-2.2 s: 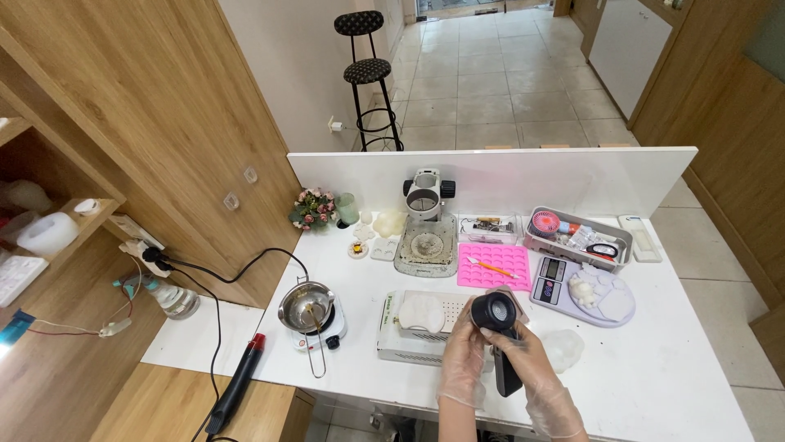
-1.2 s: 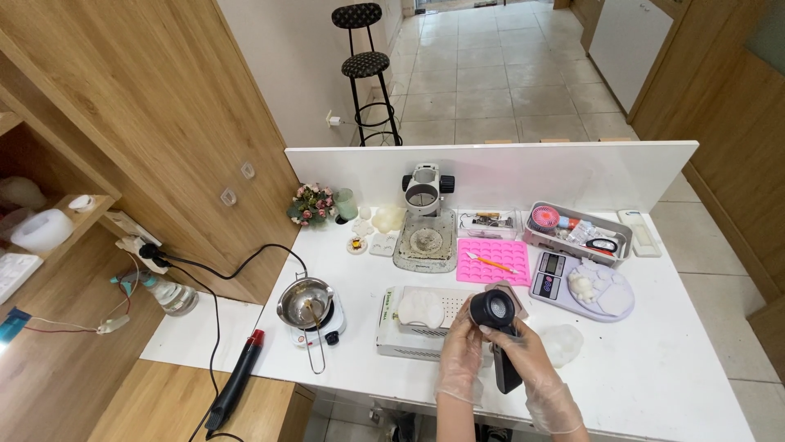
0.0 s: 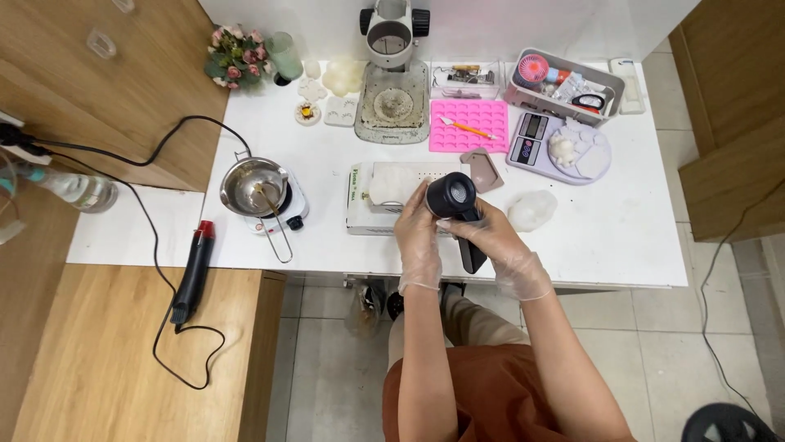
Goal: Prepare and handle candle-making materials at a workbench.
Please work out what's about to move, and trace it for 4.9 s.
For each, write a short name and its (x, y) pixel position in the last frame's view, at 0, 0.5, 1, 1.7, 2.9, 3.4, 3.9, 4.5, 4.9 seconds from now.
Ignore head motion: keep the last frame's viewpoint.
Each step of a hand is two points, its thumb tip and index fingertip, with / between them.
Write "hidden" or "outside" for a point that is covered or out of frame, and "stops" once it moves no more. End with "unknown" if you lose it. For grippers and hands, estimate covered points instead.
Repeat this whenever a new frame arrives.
black handheld fan: (455, 206) (450, 196) (441, 219) (430, 225) (433, 222) (439, 226) (528, 211) (487, 215) (422, 222)
small white wax piece: hidden (347, 219) (350, 246) (353, 257) (359, 256) (368, 253) (387, 259) (379, 252) (361, 245)
left hand: (434, 197)/(427, 180) (340, 217)/(338, 206) (341, 240)/(347, 233) (343, 250)/(347, 243) (344, 253)/(351, 244) (356, 249)/(362, 240) (375, 255)/(379, 246) (376, 247)/(370, 242) (363, 241)/(356, 237)
right hand: (444, 223)/(449, 204) (443, 205)/(442, 184) (438, 225)/(430, 203) (425, 229)/(420, 203) (428, 230)/(424, 201) (431, 236)/(419, 196) (511, 209)/(520, 186) (477, 220)/(480, 181) (418, 229)/(403, 185)

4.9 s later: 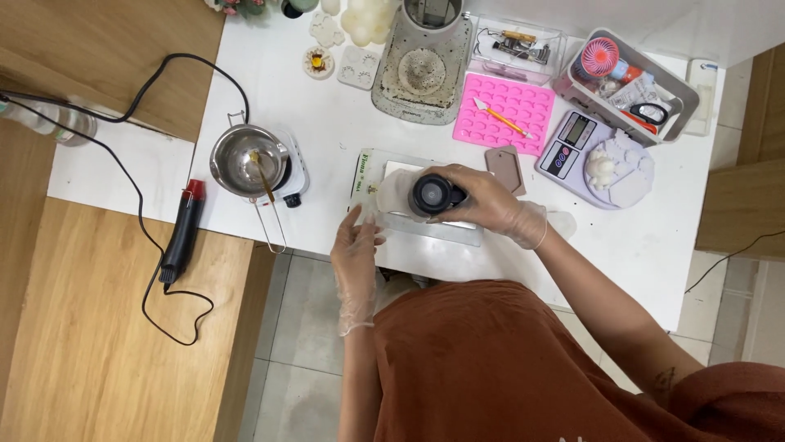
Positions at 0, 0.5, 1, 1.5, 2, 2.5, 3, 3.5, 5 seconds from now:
black handheld fan: (437, 195) (424, 176) (419, 172) (421, 166) (427, 180) (437, 192) (437, 192) (440, 191) (431, 208)
small white wax piece: (368, 222) hidden hidden hidden hidden (362, 230) (364, 273) (383, 325) (268, 258)
left hand: (371, 221)/(362, 209) (375, 216)/(370, 204) (395, 197)/(383, 177) (396, 188)/(390, 176) (389, 200)/(391, 183) (353, 223)/(354, 207) (359, 276)/(356, 256) (379, 331)/(368, 311) (246, 251)/(266, 236)
right hand: (436, 221)/(428, 166) (407, 179)/(402, 160) (410, 160)/(419, 170) (412, 167)/(417, 151) (430, 196)/(411, 160) (468, 184)/(463, 145) (503, 198)/(502, 167) (466, 207)/(457, 186) (406, 230)/(408, 183)

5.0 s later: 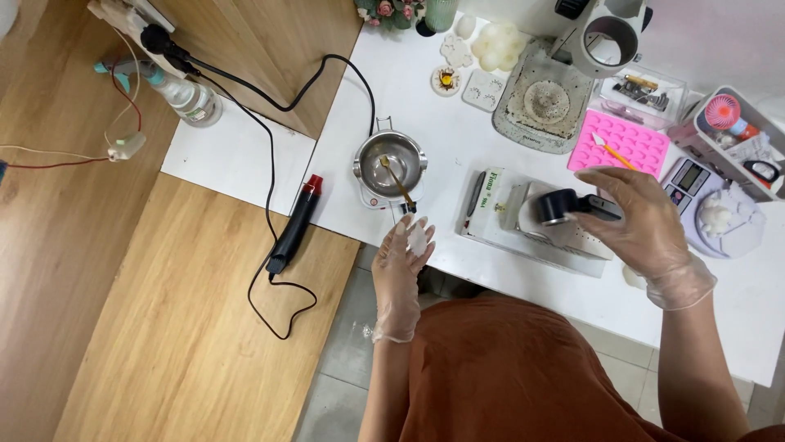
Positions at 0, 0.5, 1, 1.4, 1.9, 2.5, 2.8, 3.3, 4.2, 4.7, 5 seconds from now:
black handheld fan: (574, 205) (591, 196) stops
small white wax piece: (417, 237) (415, 228) (463, 228) (431, 249) (372, 213) (375, 166) (385, 157) (405, 143) (402, 150) stops
yellow-handled sculpting tool: (617, 155) (617, 155) (607, 149) (626, 139) (641, 100) (518, 203) (499, 168) (484, 139) (474, 158) (474, 162) (474, 166)
left hand: (402, 227)/(411, 216) (409, 219)/(414, 210) (460, 229)/(456, 219) (424, 248)/(421, 237) (364, 211)/(369, 200) (363, 169)/(368, 146) (379, 160)/(383, 135) (394, 144)/(398, 126) (394, 145)/(406, 133) (384, 145)/(402, 136) (386, 147)/(402, 137)
right hand: (572, 221)/(583, 176) (660, 162)/(660, 149) (606, 154)/(616, 144) (617, 151)/(627, 146) (640, 118)/(636, 75) (546, 192)/(506, 225) (479, 151)/(472, 154) (461, 131)/(460, 144) (441, 147)/(455, 150) (439, 153)/(456, 153) (435, 158)/(450, 156)

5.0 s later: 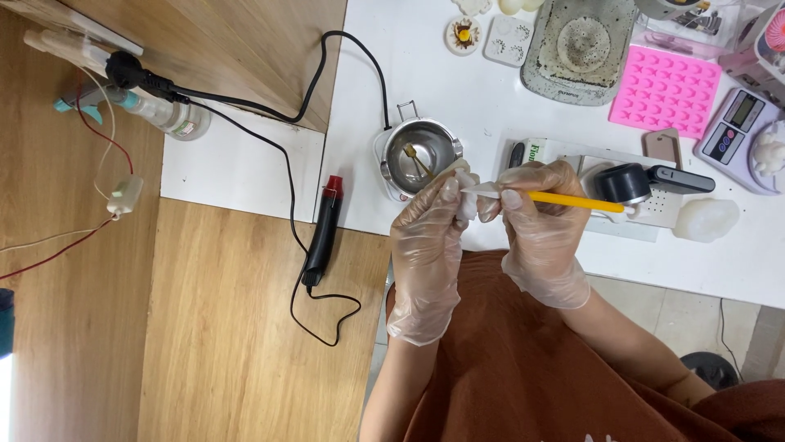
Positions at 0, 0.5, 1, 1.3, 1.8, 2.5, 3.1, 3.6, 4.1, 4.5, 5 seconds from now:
small white wax piece: (466, 196) (468, 204) (468, 198) (466, 198) (466, 198) (462, 199) (453, 190) (449, 186) (453, 187) (454, 193) (453, 202)
yellow-handled sculpting tool: (552, 198) (566, 215) (553, 177) (549, 177) (545, 175) (528, 171) (549, 163) (538, 162) (543, 163) (537, 161) (533, 177)
left hand: (447, 189)/(461, 169) (445, 194)/(465, 178) (458, 189)/(463, 163) (455, 189)/(455, 164) (453, 190)/(454, 168) (452, 190)/(451, 165) (448, 194)/(435, 164) (447, 189)/(434, 160) (448, 193)/(439, 170) (446, 194)/(441, 173) (445, 182)/(455, 170)
right hand: (504, 192)/(520, 186) (507, 204)/(530, 195) (529, 167)/(526, 182) (523, 166)/(520, 169) (517, 167)/(518, 168) (507, 164)/(500, 175) (523, 157)/(522, 166) (502, 158)/(506, 159) (502, 155)/(517, 155) (499, 156)/(504, 157) (489, 173)/(501, 173)

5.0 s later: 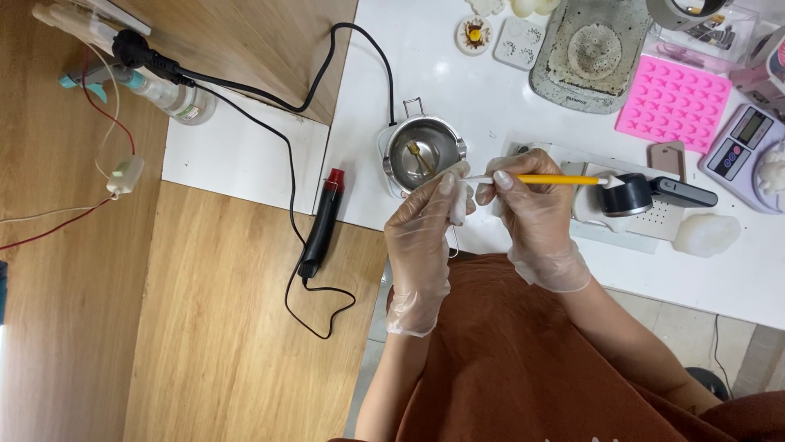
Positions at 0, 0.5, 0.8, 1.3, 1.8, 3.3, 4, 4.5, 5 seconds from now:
small white wax piece: (459, 200) (470, 204) (473, 204) (473, 205) (465, 195) (427, 176) stops
yellow-handled sculpting tool: (541, 179) (543, 183) (545, 186) (546, 189) (555, 185) (512, 162) (503, 158) stops
left hand: (451, 180)/(463, 169) (461, 187)/(470, 171) (463, 190)/(471, 171) (465, 191)/(468, 172) (452, 189)/(455, 170) (431, 174)/(425, 155) (427, 166)/(427, 154) stops
right hand: (497, 173)/(509, 174) (502, 176)/(513, 177) (504, 178)/(516, 177) (506, 178)/(516, 176) (511, 169)/(524, 169) (475, 160)/(474, 160) (467, 161)/(466, 159) stops

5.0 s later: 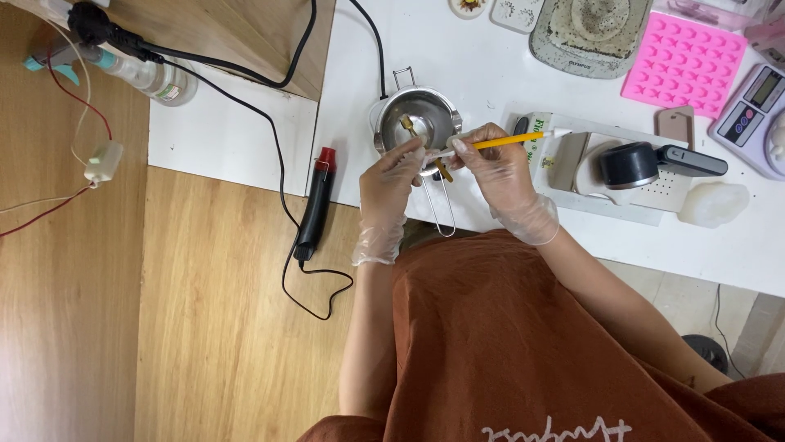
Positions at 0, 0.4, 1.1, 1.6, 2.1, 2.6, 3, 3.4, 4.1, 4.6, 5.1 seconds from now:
small white wax piece: (418, 160) (418, 161) (414, 159) (408, 154) (401, 150) (399, 145) (401, 149) (405, 158) (410, 159) (419, 163) (423, 163)
yellow-handled sculpting tool: (495, 142) (494, 145) (492, 143) (478, 145) (461, 144) (470, 138) (470, 145) (475, 148) (501, 140) (483, 131) (479, 132)
left hand: (422, 152)/(423, 139) (422, 152)/(424, 140) (414, 151)/(417, 141) (408, 148)/(413, 139) (405, 152)/(409, 141) (388, 150)/(396, 136) (391, 154)/(403, 141) (406, 157)/(405, 137) (408, 158)/(415, 141) (426, 161)/(424, 141) (433, 164)/(422, 143)
right hand: (457, 148)/(457, 145) (456, 150)/(455, 148) (454, 149)/(452, 146) (440, 147)/(442, 148) (427, 151)/(430, 146) (434, 137)/(437, 137) (434, 140)/(436, 147) (437, 145)/(439, 146) (460, 132)/(460, 138) (442, 131)/(447, 149) (439, 137)/(440, 149)

